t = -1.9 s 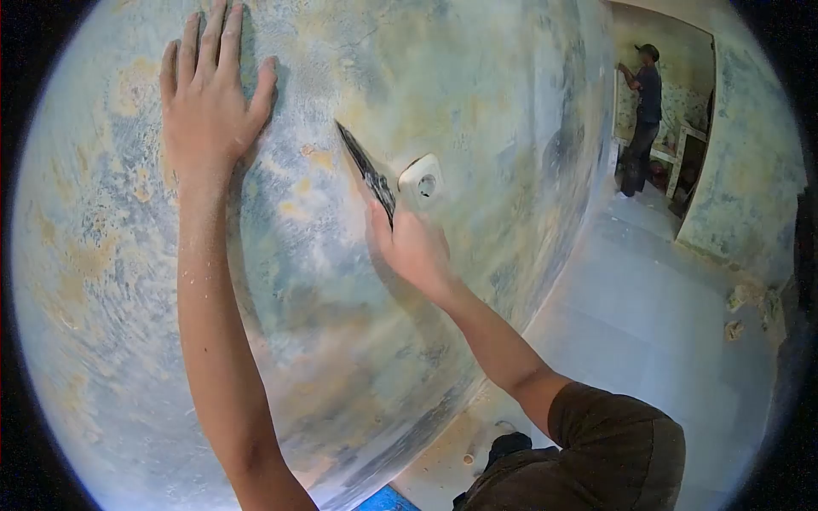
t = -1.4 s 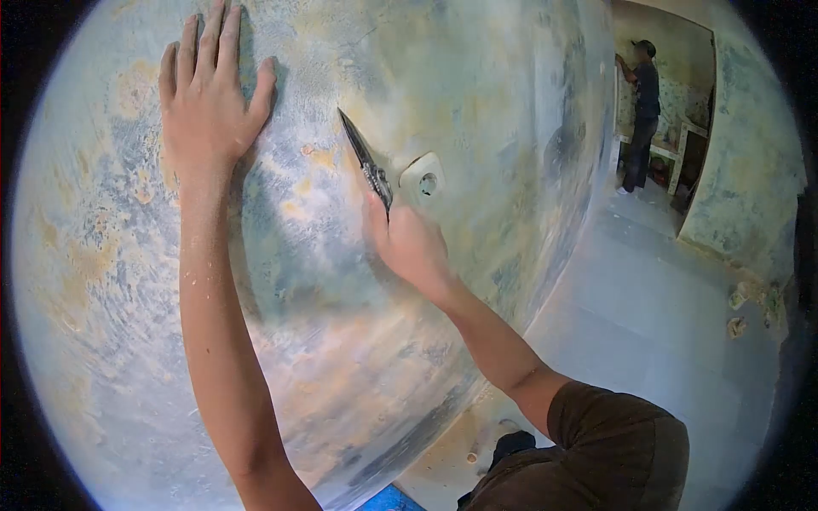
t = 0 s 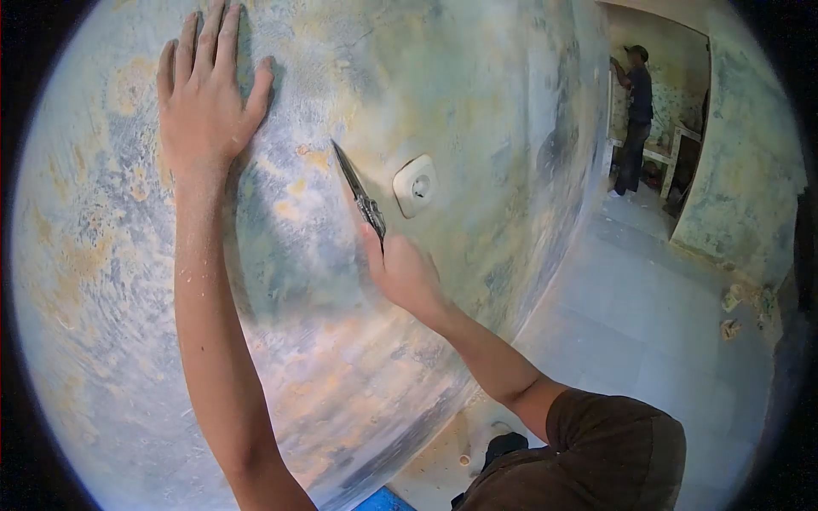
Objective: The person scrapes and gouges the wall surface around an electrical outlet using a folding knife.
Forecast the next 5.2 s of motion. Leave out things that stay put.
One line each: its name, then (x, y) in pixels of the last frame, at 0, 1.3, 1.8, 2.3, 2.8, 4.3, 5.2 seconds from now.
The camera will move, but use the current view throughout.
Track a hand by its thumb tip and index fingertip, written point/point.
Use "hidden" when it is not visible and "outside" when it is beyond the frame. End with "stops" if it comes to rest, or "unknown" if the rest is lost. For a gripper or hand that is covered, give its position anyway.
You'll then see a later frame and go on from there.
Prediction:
black folding knife: (363, 202) (381, 161) (374, 166) (386, 122) (418, 305) (409, 463) (413, 467)
right hand: (366, 227)/(385, 250) (377, 186)/(388, 213) (370, 192)/(384, 216) (385, 146)/(398, 175) (425, 322)/(437, 347) (422, 472)/(439, 477) (423, 461)/(439, 478)

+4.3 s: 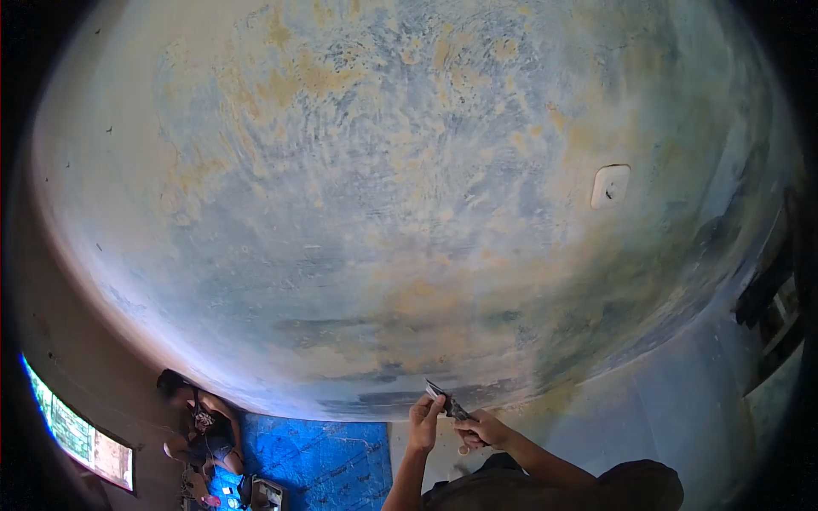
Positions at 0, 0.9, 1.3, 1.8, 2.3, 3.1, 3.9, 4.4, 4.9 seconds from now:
black folding knife: (452, 406) (453, 412) (460, 408) (451, 421) (454, 423) (475, 403) (495, 340) (445, 246) (444, 225)
left hand: (440, 398)/(446, 396) (443, 405)/(450, 405) (454, 404)/(451, 415) (437, 407)/(442, 428) (441, 409)/(444, 429) (464, 390)/(467, 411) (477, 334)/(482, 352) (420, 225)/(422, 249) (411, 204)/(419, 231)
right hand: (456, 421)/(463, 435) (465, 413)/(463, 436) (462, 421)/(473, 421) (484, 416)/(481, 422) (502, 416)/(508, 415) (497, 408)/(491, 380) (509, 354)/(504, 339) (463, 273)/(469, 272) (459, 245)/(469, 251)

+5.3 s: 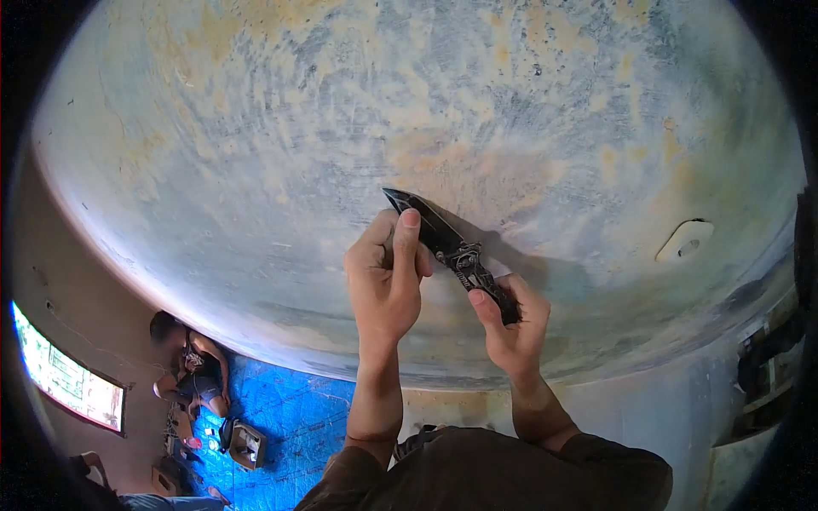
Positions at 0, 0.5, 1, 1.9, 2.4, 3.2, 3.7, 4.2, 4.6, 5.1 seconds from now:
black folding knife: (459, 257) (459, 257) (462, 258) (460, 255) (455, 262) (457, 259) (462, 264) (459, 251) (462, 246) (477, 251)
left hand: (409, 210)/(416, 254) (410, 206)/(414, 251) (414, 207)/(417, 255) (414, 201)/(418, 247) (410, 207)/(416, 248) (409, 204)/(415, 248) (417, 208)/(427, 243) (411, 191)/(414, 235) (414, 185)/(416, 230) (434, 182)/(429, 226)
right hand: (473, 292)/(487, 297) (470, 292)/(486, 300) (474, 292)/(487, 303) (469, 294)/(479, 307) (464, 302)/(477, 317) (467, 300)/(482, 313) (474, 300)/(482, 314) (466, 291)/(478, 305) (467, 288)/(479, 302) (482, 291)/(490, 309)

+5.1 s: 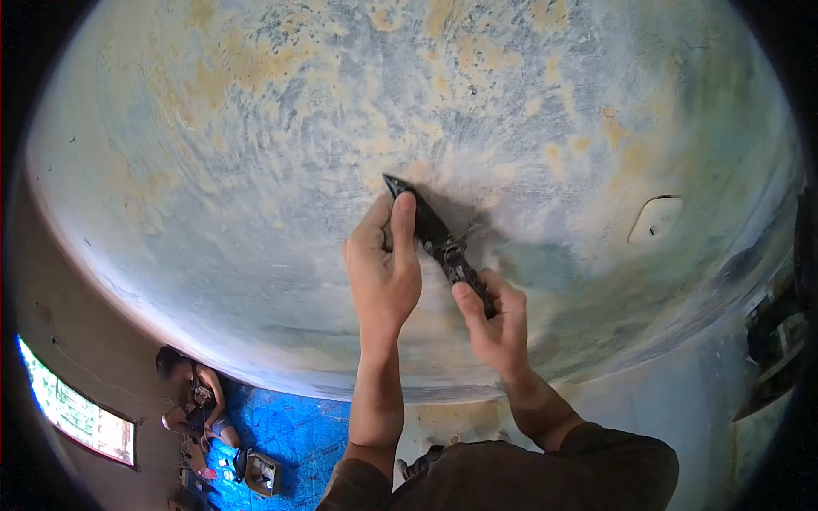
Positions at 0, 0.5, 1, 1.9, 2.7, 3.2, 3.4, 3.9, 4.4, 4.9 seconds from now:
black folding knife: (447, 252) (443, 254) (453, 252) (452, 256) (465, 254) (473, 247) (471, 243) (468, 254) (478, 237) (476, 249)
left hand: (402, 196)/(403, 235) (400, 204)/(403, 243) (408, 201)/(412, 238) (409, 206)/(411, 244) (430, 201)/(430, 233) (429, 191)/(432, 230) (430, 188)/(434, 228) (431, 192)/(435, 231) (438, 175)/(439, 218) (435, 189)/(443, 230)
right hand: (457, 287)/(468, 304) (454, 290)/(465, 307) (463, 285)/(475, 303) (461, 291)/(470, 307) (472, 289)/(483, 311) (483, 282)/(489, 304) (482, 282)/(488, 305) (477, 289)/(486, 313) (489, 278)/(489, 300) (487, 287)/(491, 308)

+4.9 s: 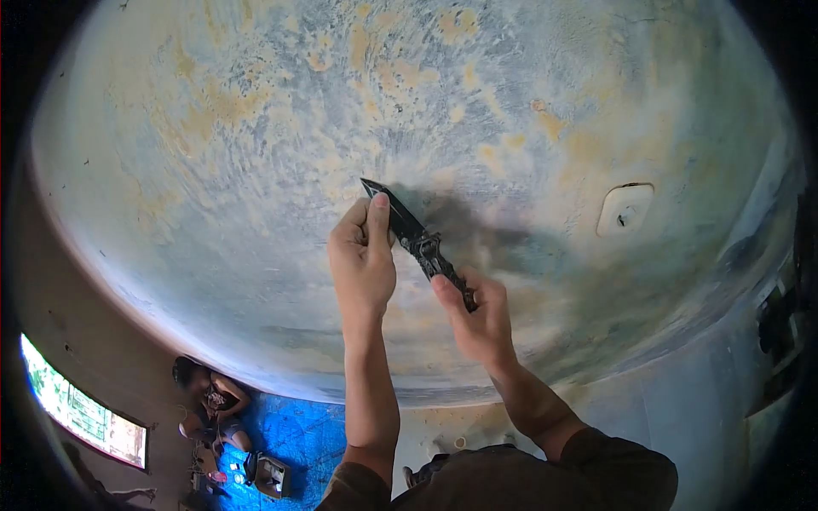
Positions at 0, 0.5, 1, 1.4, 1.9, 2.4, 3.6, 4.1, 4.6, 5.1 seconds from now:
black folding knife: (423, 247) (421, 249) (419, 238) (421, 238) (477, 396) (500, 394) (496, 410) (478, 424) (488, 416) (502, 413)
left hand: (380, 196)/(391, 231) (380, 194)/(392, 231) (377, 186)/(388, 221) (374, 186)/(387, 223) (454, 388)/(458, 405) (457, 386)/(470, 403) (451, 406)/(460, 420) (430, 425)/(446, 439) (443, 418)/(453, 429) (461, 413)/(460, 416)
right hand: (435, 281)/(447, 301) (434, 283)/(444, 305) (429, 274)/(447, 297) (436, 274)/(451, 298) (494, 405)/(503, 403) (519, 405)/(524, 402) (516, 420)/(525, 415) (503, 429)/(509, 420) (511, 426)/(515, 420) (523, 425)/(524, 418)

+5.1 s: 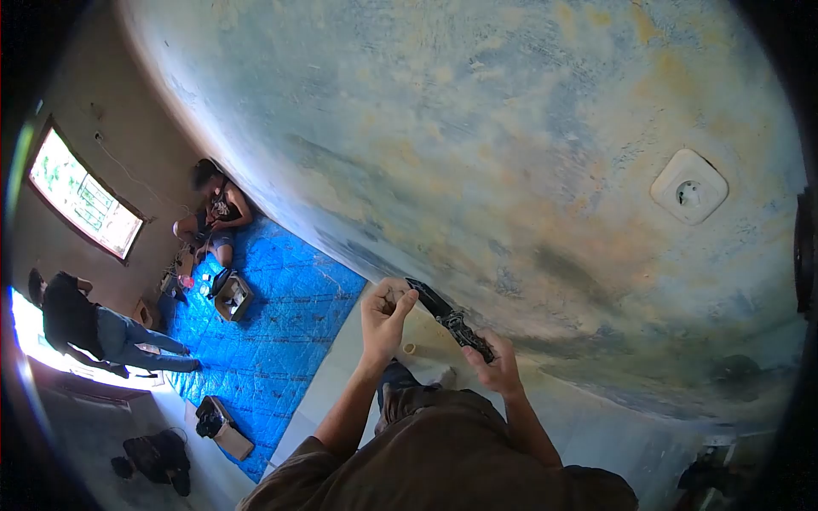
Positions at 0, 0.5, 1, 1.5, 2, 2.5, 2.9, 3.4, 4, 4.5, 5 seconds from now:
right hand: (465, 349)/(470, 344) (464, 351)/(469, 342) (457, 349)/(463, 340) (454, 345)/(461, 335) (453, 345)/(461, 336) (453, 344)/(458, 339) (452, 344)/(460, 338) (454, 341)/(462, 339) (451, 343)/(456, 336) stops

